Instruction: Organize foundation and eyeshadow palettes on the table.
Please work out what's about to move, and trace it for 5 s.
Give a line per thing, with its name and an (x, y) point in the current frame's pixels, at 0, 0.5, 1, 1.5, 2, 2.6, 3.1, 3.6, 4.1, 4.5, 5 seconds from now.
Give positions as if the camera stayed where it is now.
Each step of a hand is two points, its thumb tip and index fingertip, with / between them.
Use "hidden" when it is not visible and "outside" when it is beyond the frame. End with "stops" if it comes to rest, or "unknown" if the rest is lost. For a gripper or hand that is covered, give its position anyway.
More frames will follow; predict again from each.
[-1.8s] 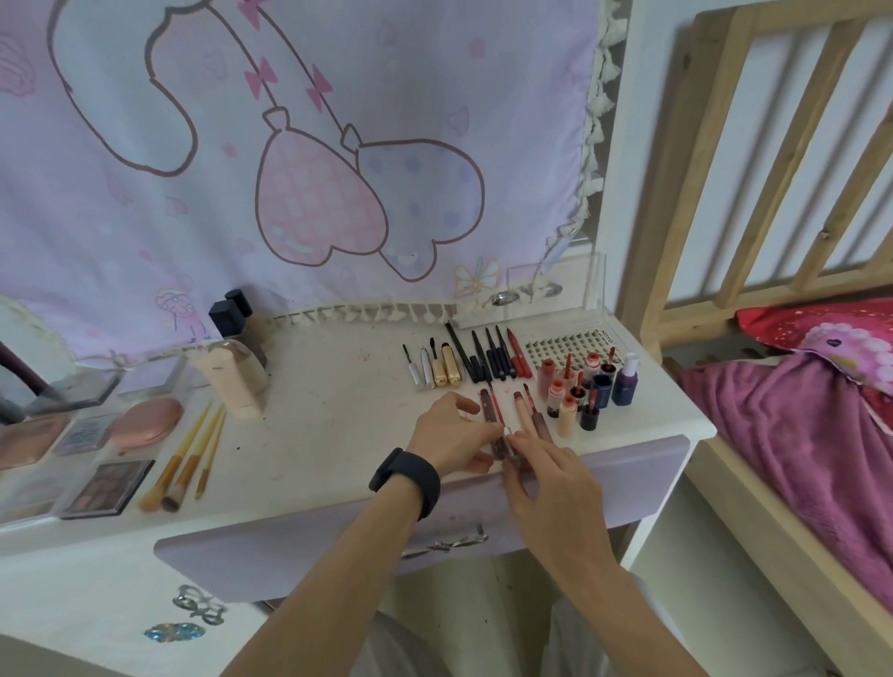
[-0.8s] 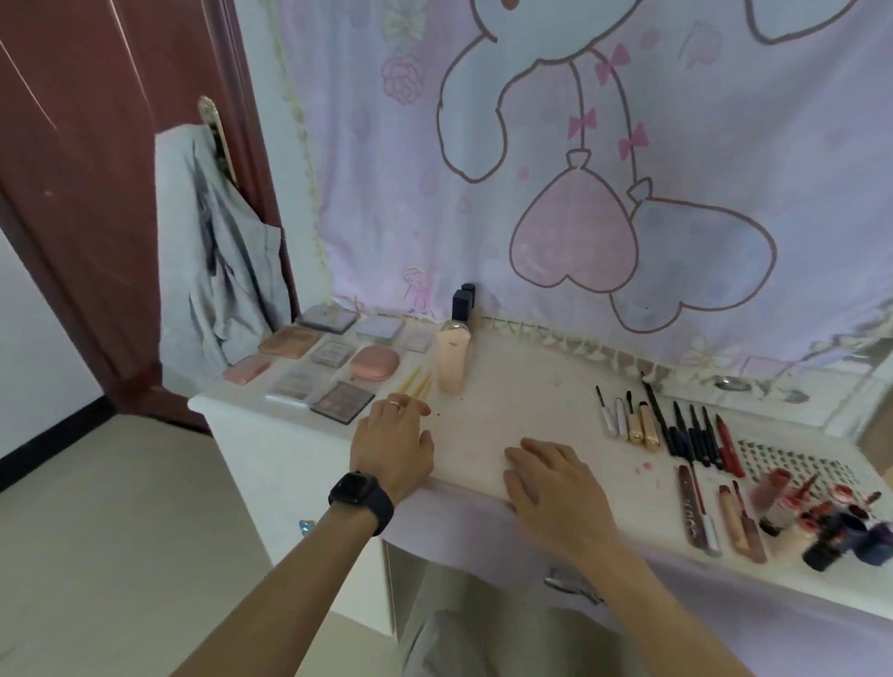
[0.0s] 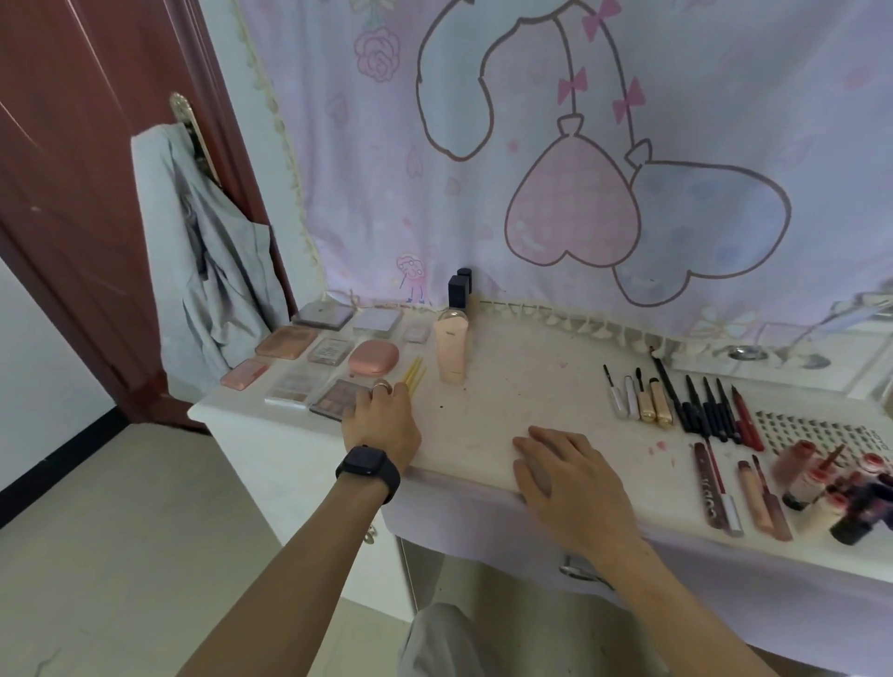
peach cosmetic tube: (452, 345) (452, 342) (501, 404) (541, 436) (537, 434) (510, 395) (545, 345) (544, 343) (537, 333) (537, 334) (537, 341)
small peach tube cap: (452, 375) (493, 400) (542, 428) (576, 438) (575, 423) (591, 422) (590, 424) (589, 386) (575, 333) stops
bunch of yellow makeup brushes: (410, 377) (404, 387) (398, 397) stops
left hand: (394, 411)/(397, 399) (452, 333)/(453, 314) (482, 379)/(472, 383) (562, 451)/(561, 414) (545, 397)/(537, 420) (519, 381)/(510, 379) (554, 328)/(539, 338) (554, 353)/(543, 335) (538, 350)/(532, 331) (537, 352)/(534, 333) (512, 371)/(518, 345)
right hand: (524, 465)/(521, 445) (523, 464)/(520, 446) (542, 427)/(549, 411) (581, 413)/(569, 448) (578, 413)/(566, 413) (589, 430)/(584, 410) (584, 435)/(590, 410) (585, 383)/(602, 368) (576, 335)/(576, 326) (572, 335)/(574, 324) (554, 397)/(553, 384)

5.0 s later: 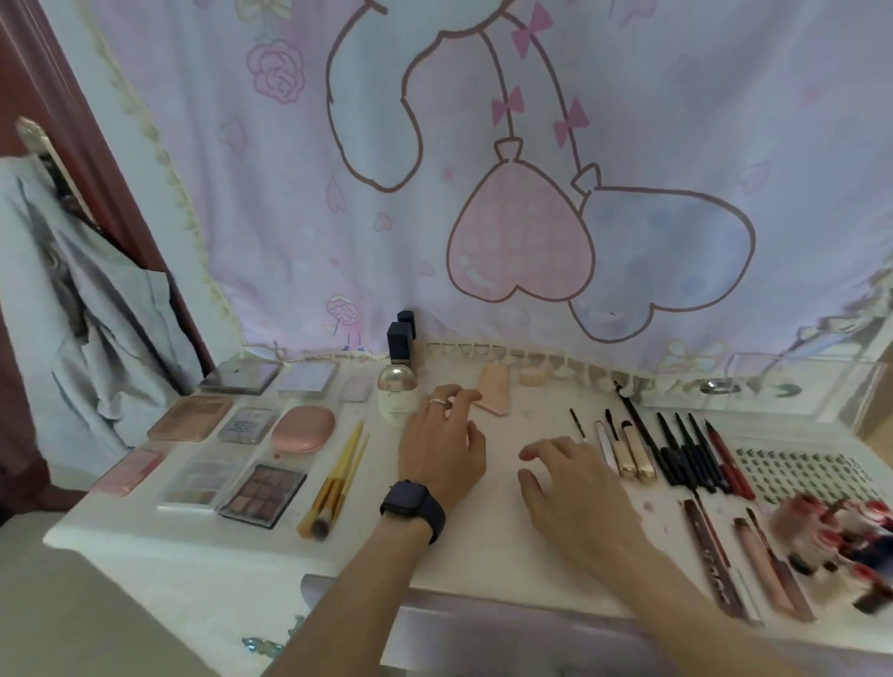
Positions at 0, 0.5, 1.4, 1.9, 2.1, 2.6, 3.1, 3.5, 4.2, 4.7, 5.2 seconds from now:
white oval bottle: (398, 402) (404, 407) (541, 515) (532, 509) (531, 508) (521, 502) (524, 505) (530, 503) (519, 503) (514, 497) (489, 511)
shiny domed bottle cap: (398, 377) (401, 382) (577, 506) (567, 512) (565, 510) (560, 499) (556, 504) (558, 501) (553, 494) (552, 490) (529, 520)
left hand: (470, 433)/(474, 401) (397, 409)/(389, 366) (551, 471)/(540, 463) (518, 470)/(525, 495) (520, 465)/(513, 500) (508, 459)/(512, 493) (503, 459)/(511, 489) (501, 464)/(518, 481) (490, 460)/(498, 495) (492, 451)/(503, 481) (498, 486)/(503, 534)
right hand: (523, 465)/(519, 446) (512, 523)/(509, 500) (582, 473)/(569, 511) (570, 484)/(563, 516) (568, 487)/(562, 512) (561, 490)/(559, 489) (575, 481)/(553, 498) (575, 464)/(559, 504) (551, 510)/(546, 473) (554, 505)/(549, 477) (548, 534)/(537, 501)

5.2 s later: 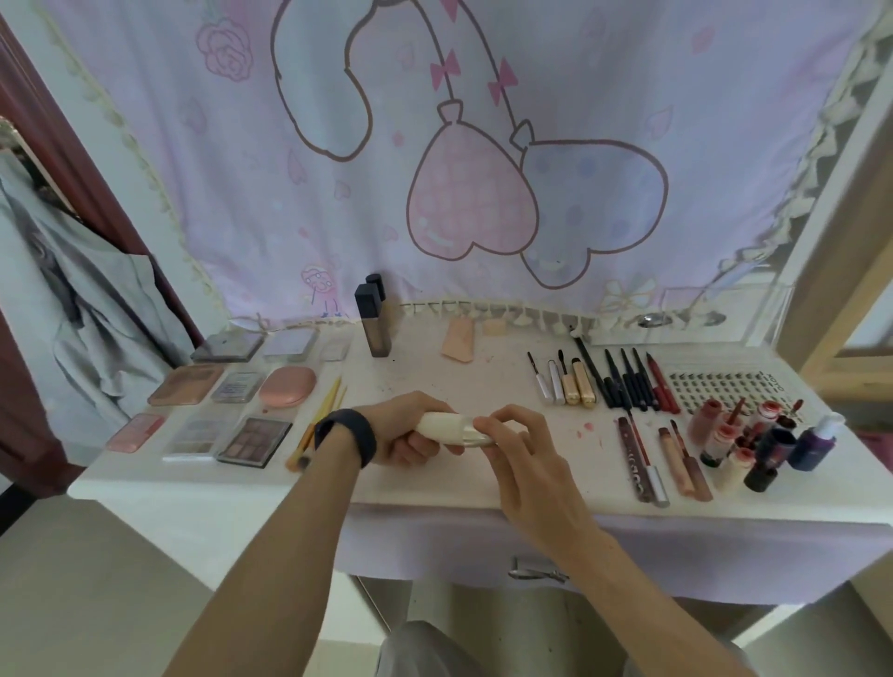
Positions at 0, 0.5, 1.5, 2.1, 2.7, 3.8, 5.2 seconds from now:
white oval bottle: (441, 429) (450, 435) (448, 349) (448, 355) (449, 355) (456, 358) (456, 358)
shiny domed bottle cap: (477, 436) (490, 429) (519, 416) (496, 358) (492, 362) (497, 369) (497, 369)
square brown foundation bottle: (377, 336) (377, 336) (377, 336) (377, 336) (377, 336) (373, 324) (489, 435)
square black cap: (368, 302) (368, 302) (368, 302) (368, 302) (368, 302) (367, 301) (529, 423)
left hand: (455, 413)/(458, 450) (439, 391)/(443, 429) (460, 364)/(443, 349) (456, 369)/(444, 355) (457, 371)/(446, 355) (394, 316)/(363, 320) (514, 428)/(504, 415)
right hand: (490, 443)/(480, 417) (477, 441)/(486, 402) (506, 427)/(511, 395) (500, 356)/(497, 345) (495, 363)/(491, 342) (486, 451)/(485, 438) (531, 397)/(531, 431)

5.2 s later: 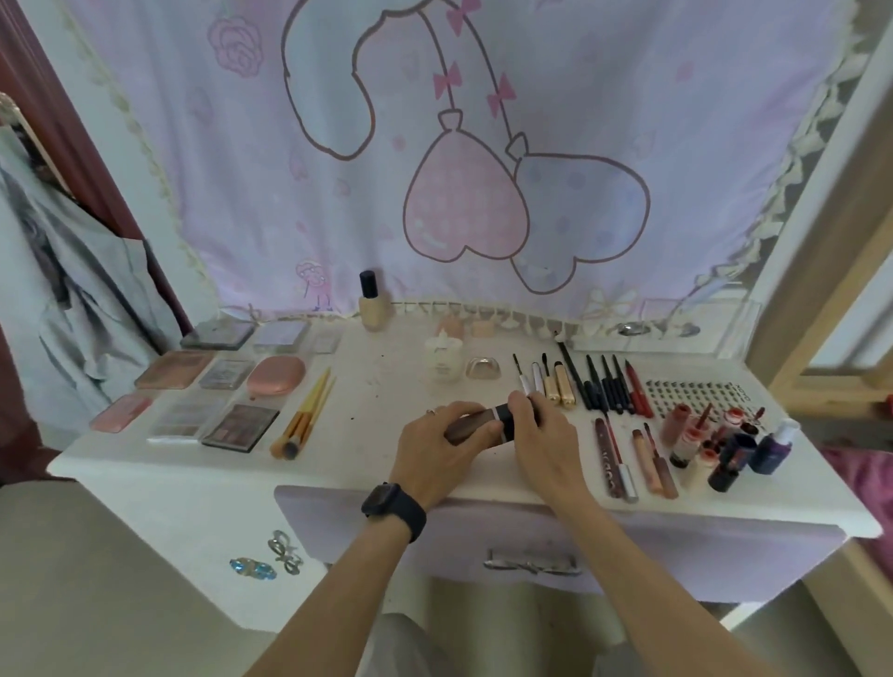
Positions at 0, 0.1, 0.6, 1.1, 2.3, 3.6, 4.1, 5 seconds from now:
square brown foundation bottle: (472, 429) (469, 426) (467, 432) (407, 400) (438, 392) stops
square black cap: (511, 419) (506, 419) (504, 424) (526, 409) (506, 396) (486, 399) stops
left hand: (496, 423)/(487, 411) (491, 419)/(486, 410) (489, 418)/(484, 417) (407, 386)/(422, 394) (447, 409)/(437, 385) (440, 409)/(439, 393) (417, 410)/(412, 378) (386, 307)/(379, 317)
right hand: (514, 394)/(512, 427) (515, 394)/(511, 429) (515, 397)/(512, 434) (537, 378)/(521, 421) (500, 400)/(512, 392) (490, 405)/(492, 399) (497, 444)/(511, 437) (492, 441)/(500, 422)

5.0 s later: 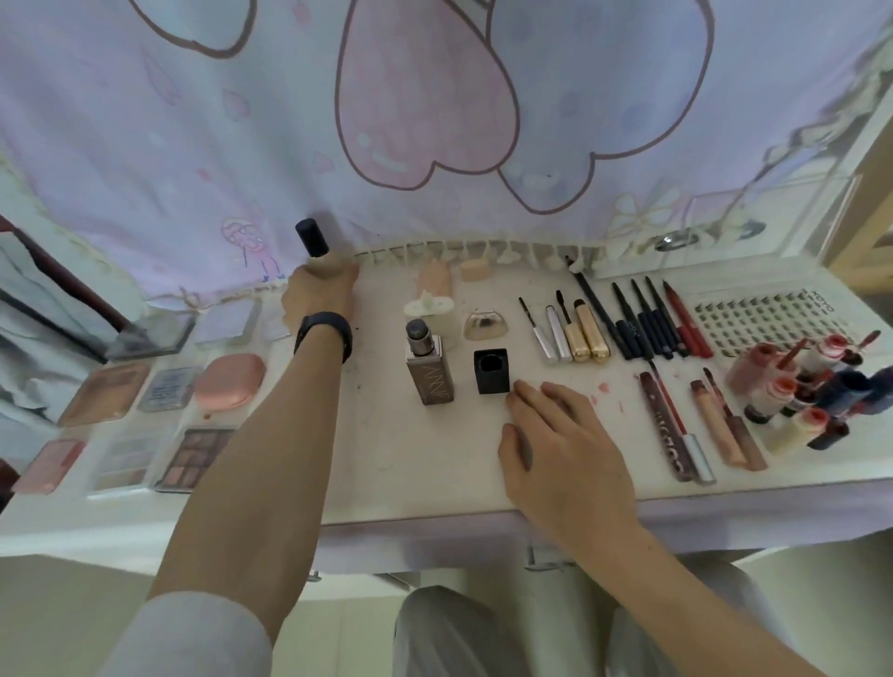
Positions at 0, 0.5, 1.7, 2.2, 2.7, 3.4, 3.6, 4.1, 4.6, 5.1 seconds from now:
round beige foundation bottle: (328, 268) (273, 346) (558, 561) (538, 550) (509, 532) (503, 535) (497, 530) (460, 512) (458, 512) (459, 505)
round black cap with applicator: (311, 237) (226, 294) (601, 546) (598, 535) (562, 510) (562, 503) (560, 522) (562, 504) (564, 498) (575, 490)
left hand: (345, 265)/(339, 278) (316, 330)/(305, 340) (569, 567)/(563, 564) (536, 531)/(526, 512) (510, 518)/(498, 495) (507, 513)/(488, 488) (496, 514)/(482, 491) (473, 516)/(456, 486) (473, 517)/(458, 486) (471, 508)/(460, 478)
right hand: (513, 426)/(517, 394) (516, 429)/(516, 399) (578, 466)/(670, 537) (554, 477)/(593, 493) (545, 484)/(575, 497) (550, 523)/(523, 469) (548, 499)/(552, 484) (563, 494)/(536, 475) (565, 491)/(538, 470) (576, 486)/(547, 460)

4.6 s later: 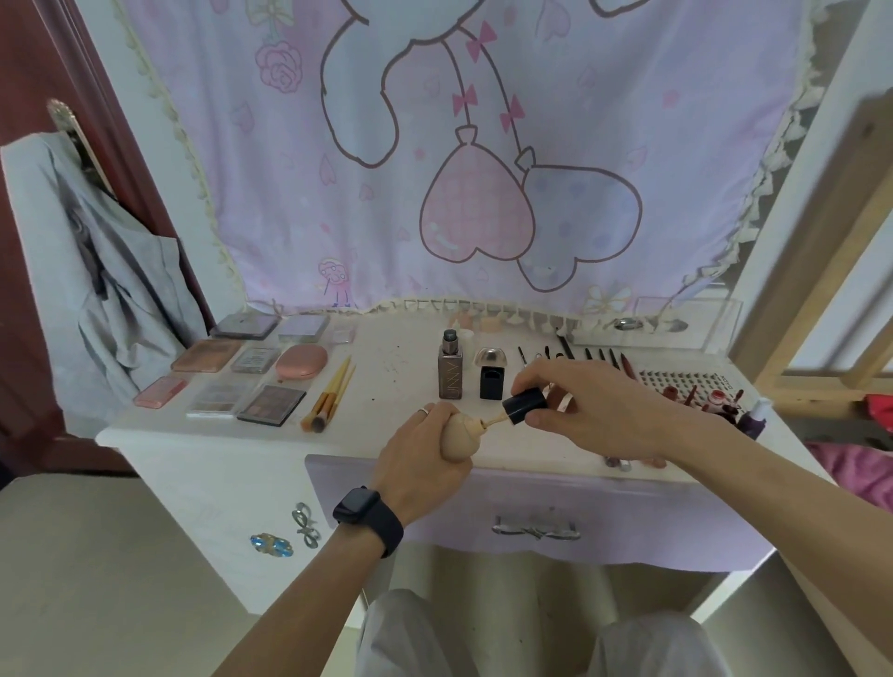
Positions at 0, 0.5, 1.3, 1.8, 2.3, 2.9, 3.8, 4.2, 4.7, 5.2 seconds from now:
round beige foundation bottle: (459, 437) (460, 432) (441, 407) (440, 386) (443, 401) stops
round black cap with applicator: (525, 405) (531, 400) (565, 373) (527, 399) (506, 402) (497, 413) stops
left hand: (465, 453)/(460, 427) (466, 447)/(463, 422) (458, 425)/(447, 407) (469, 396)/(443, 373) (472, 412)/(441, 385) (462, 419)/(440, 393) (452, 425)/(433, 399) (341, 405)/(333, 378) (289, 415)/(282, 402) (287, 428)/(274, 421)
right hand: (527, 415)/(513, 400) (533, 413)/(519, 395) (562, 386)/(561, 364) (520, 410)/(525, 398) (498, 412)/(508, 396) (490, 422)/(505, 410) (488, 420)/(501, 411) (459, 456)/(467, 452) (367, 465)/(365, 436) (367, 465)/(366, 436)

